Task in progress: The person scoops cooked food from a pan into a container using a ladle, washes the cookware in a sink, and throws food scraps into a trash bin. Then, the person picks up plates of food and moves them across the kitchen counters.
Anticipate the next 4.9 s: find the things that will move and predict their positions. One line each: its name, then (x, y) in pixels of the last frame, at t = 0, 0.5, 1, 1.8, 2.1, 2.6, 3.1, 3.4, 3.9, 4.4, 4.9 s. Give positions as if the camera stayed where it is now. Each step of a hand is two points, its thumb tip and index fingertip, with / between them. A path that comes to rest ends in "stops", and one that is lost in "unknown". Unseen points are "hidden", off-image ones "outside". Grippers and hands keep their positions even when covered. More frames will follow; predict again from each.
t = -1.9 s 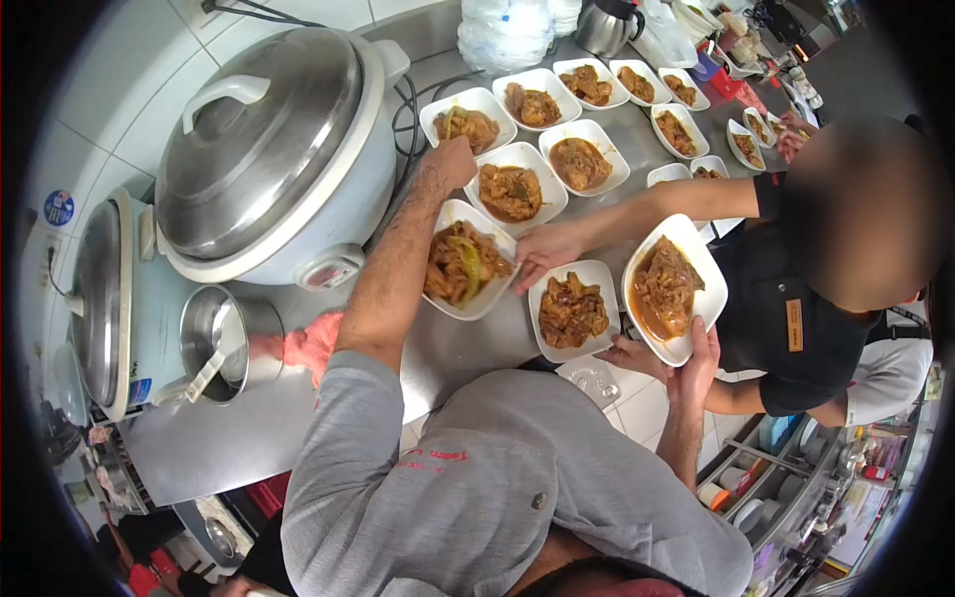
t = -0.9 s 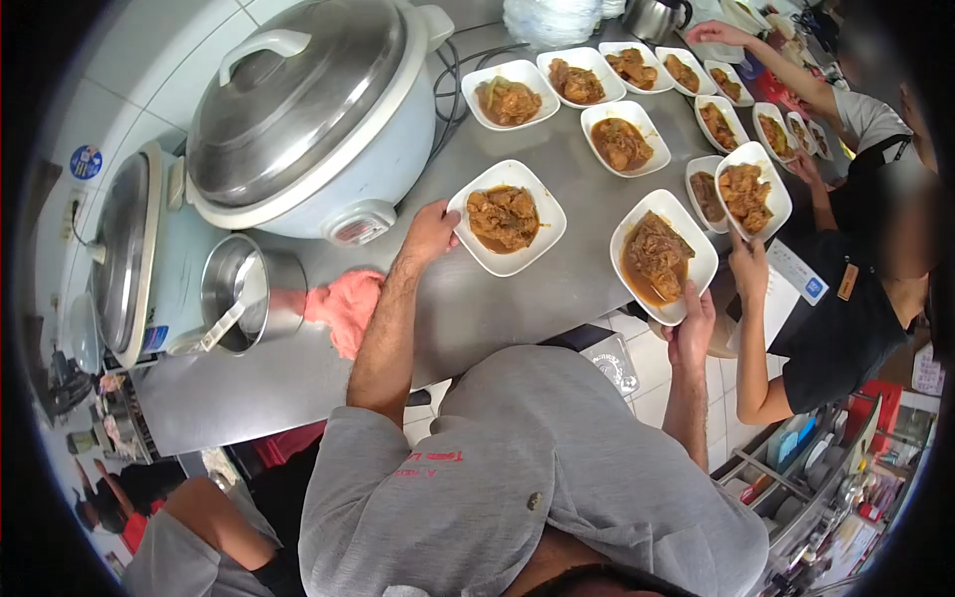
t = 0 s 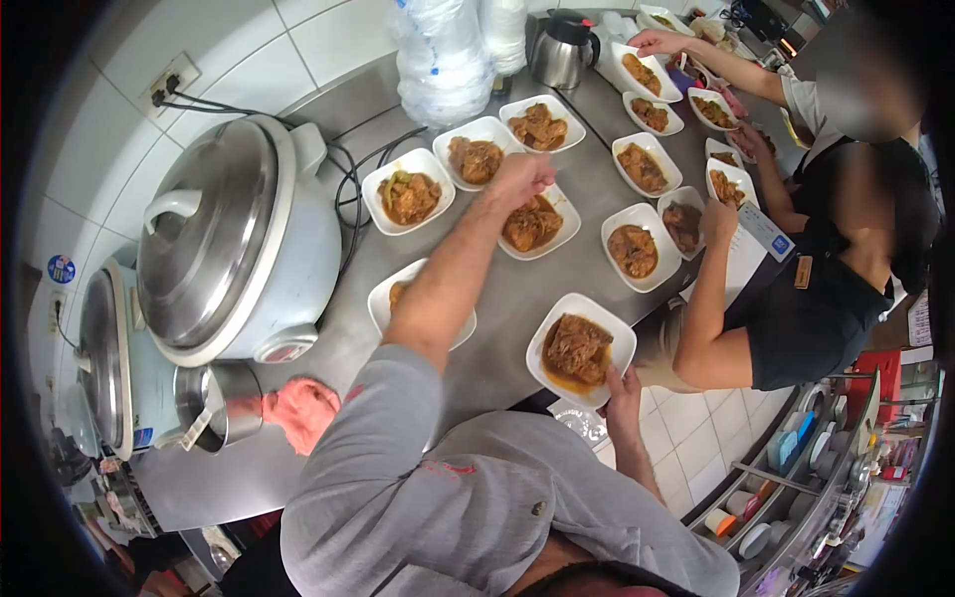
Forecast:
white square bowl of dark braised meat: (580, 351) (594, 355) (604, 356) (569, 315) (549, 319) (568, 310) stops
white square bowl of curry with orange chunks: (542, 125) (540, 120) (549, 118) (384, 355) (380, 425) (383, 418) (381, 418) (371, 415) (366, 408) stops
left hand: (548, 152)/(548, 157) (543, 137)/(545, 135) (545, 138)/(553, 138) (364, 405)/(374, 401) (373, 465)/(384, 466) (374, 457)/(389, 456) (356, 445)/(374, 437) (349, 443)/(367, 437) (342, 438)/(361, 431) stops
right hand: (613, 362)/(608, 357) (628, 364)/(621, 361) (635, 371)/(629, 365) (599, 330)/(593, 330) (589, 332)/(577, 339) (547, 265)/(539, 261) (435, 249)/(432, 250) (454, 215)/(451, 217) (472, 209)/(470, 205) (444, 188)/(441, 196) (439, 186)/(433, 194)

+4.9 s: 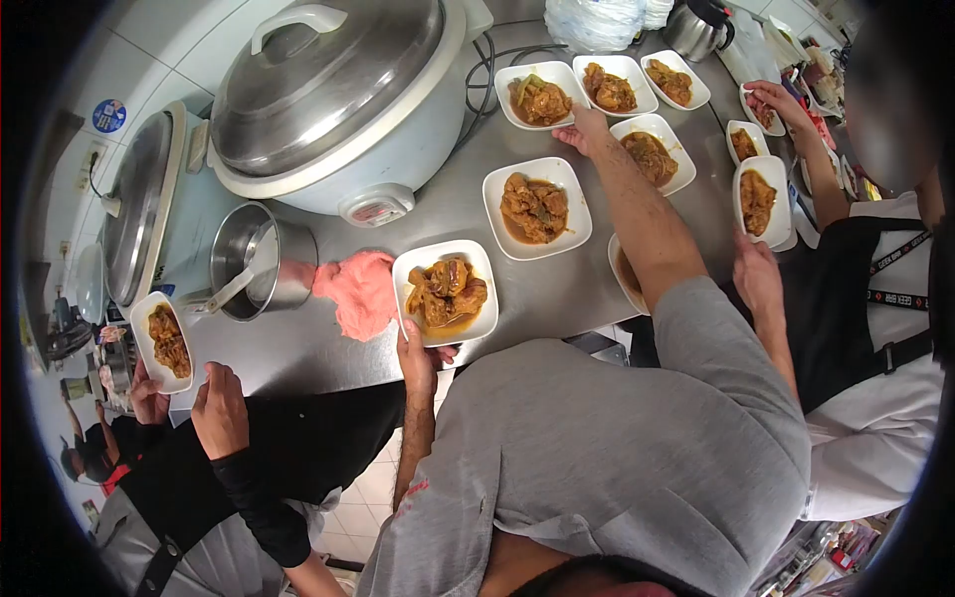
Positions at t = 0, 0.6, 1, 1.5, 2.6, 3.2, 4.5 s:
white square bowl of curry with orange chunks: (445, 293) (445, 291) (446, 293) (445, 292) (442, 294) (443, 292) (424, 313)
white square bowl of curry with green pepper: (540, 97) (550, 107) (546, 124) (547, 123) (514, 241) (564, 248) (566, 328)
left hand: (405, 317)/(425, 313) (405, 315)/(425, 311) (405, 314)/(426, 310) (405, 313)/(425, 309) (408, 315)/(425, 309) (410, 314)/(424, 306) (388, 330)/(402, 325)
right hand: (571, 99)/(562, 106) (595, 115)/(582, 117) (595, 130)/(579, 133) (593, 131)/(579, 137) (569, 236)/(556, 244) (615, 257)/(602, 252) (609, 345)/(599, 338)

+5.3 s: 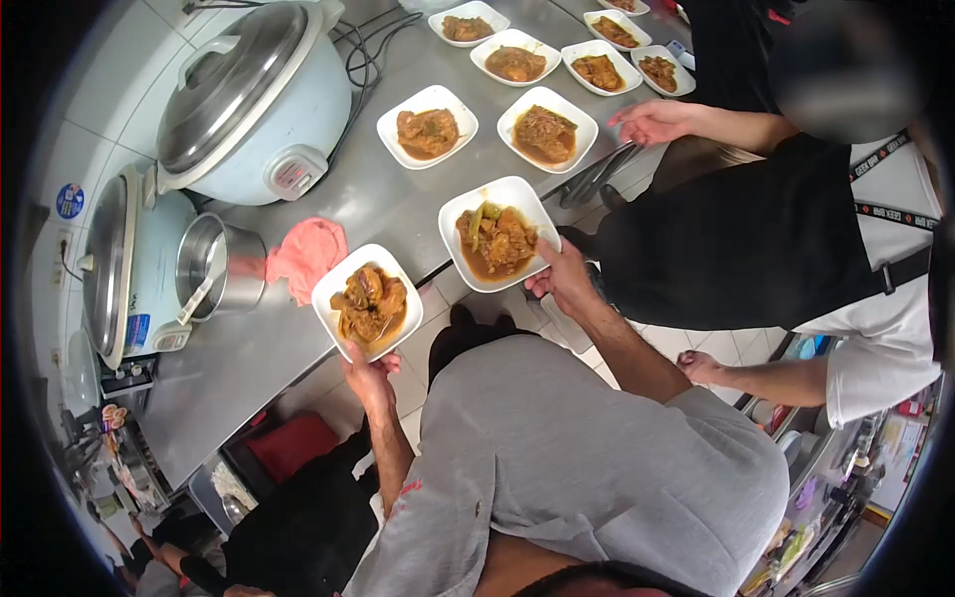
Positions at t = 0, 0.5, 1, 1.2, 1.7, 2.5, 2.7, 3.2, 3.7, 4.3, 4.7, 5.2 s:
white square bowl of curry with orange chunks: (367, 303) (355, 308) (344, 307) (351, 303) (355, 298) (355, 297) (364, 291) (398, 288) (455, 288) (544, 308) (595, 326) (545, 326)
white square bowl of curry with green pepper: (498, 234) (481, 235) (463, 249) (476, 236) (473, 221) (469, 239) (488, 237) (537, 231) (589, 262) (654, 363) (692, 382) (673, 342)
left hand: (347, 335)/(363, 327) (331, 340)/(351, 332) (322, 334)/(338, 329) (323, 327)/(340, 323) (329, 323)/(346, 321) (330, 322)/(349, 321) (339, 318)/(357, 317) (371, 316)/(386, 315) (419, 310)/(435, 313) (513, 310)/(516, 315) (571, 334)/(568, 337) (511, 345)/(517, 344)
right hand: (543, 234)/(531, 238) (523, 241)/(515, 241) (503, 256)/(495, 257) (520, 247)/(510, 245) (517, 234)/(509, 232) (508, 249)/(501, 248) (527, 247)/(520, 246) (579, 245)/(569, 242) (628, 283)/(617, 279) (675, 394)/(663, 386) (713, 405)/(704, 398) (697, 362)/(686, 357)

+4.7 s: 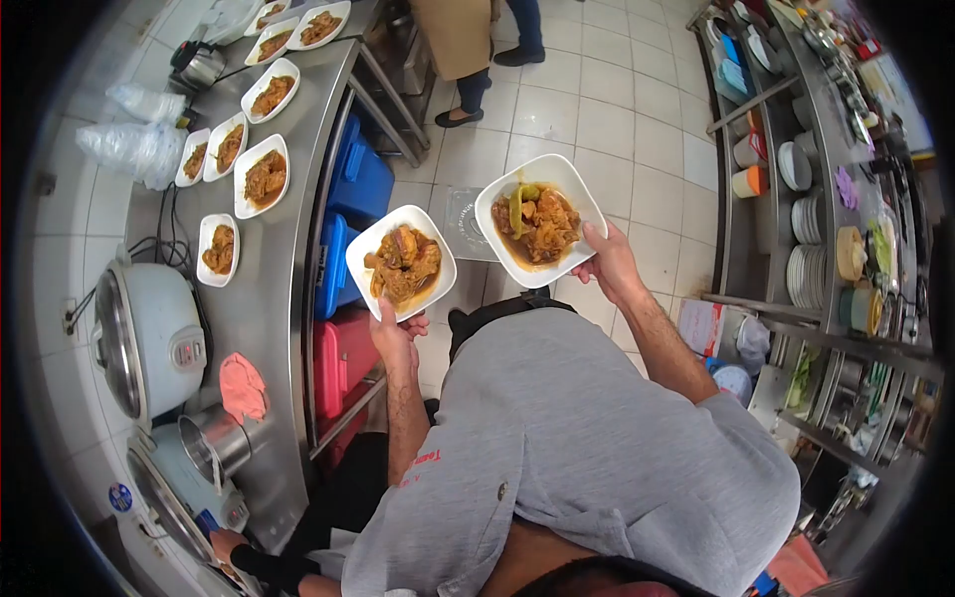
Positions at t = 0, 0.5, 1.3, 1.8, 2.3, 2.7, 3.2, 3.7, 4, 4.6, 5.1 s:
white square bowl of curry with orange chunks: (401, 264) (363, 303) (281, 298) (256, 308) (254, 308) (254, 308) (254, 308) (269, 310) (327, 264) (608, 105) (682, 49)
white square bowl of curry with green pepper: (540, 221) (491, 204) (434, 181) (377, 159) (327, 124) (326, 117) (327, 124) (409, 168) (535, 152) (784, 146) (808, 126)
left hand: (379, 292)/(396, 290) (350, 340)/(367, 331) (282, 330)/(295, 321) (259, 338)/(275, 325) (274, 321)/(292, 309) (279, 218)/(285, 219) (263, 337)/(286, 320) (271, 335)/(282, 328) (317, 292)/(328, 288) (598, 109)/(601, 123) (672, 39)/(668, 50)
right hand: (588, 220)/(575, 222) (532, 197)/(521, 201) (464, 181)/(462, 185) (402, 149)/(405, 155) (350, 105)/(353, 111) (346, 102)/(345, 110) (353, 104)/(354, 111) (445, 160)/(441, 166) (570, 165)/(561, 169) (798, 162)/(792, 163) (815, 137)/(808, 133)

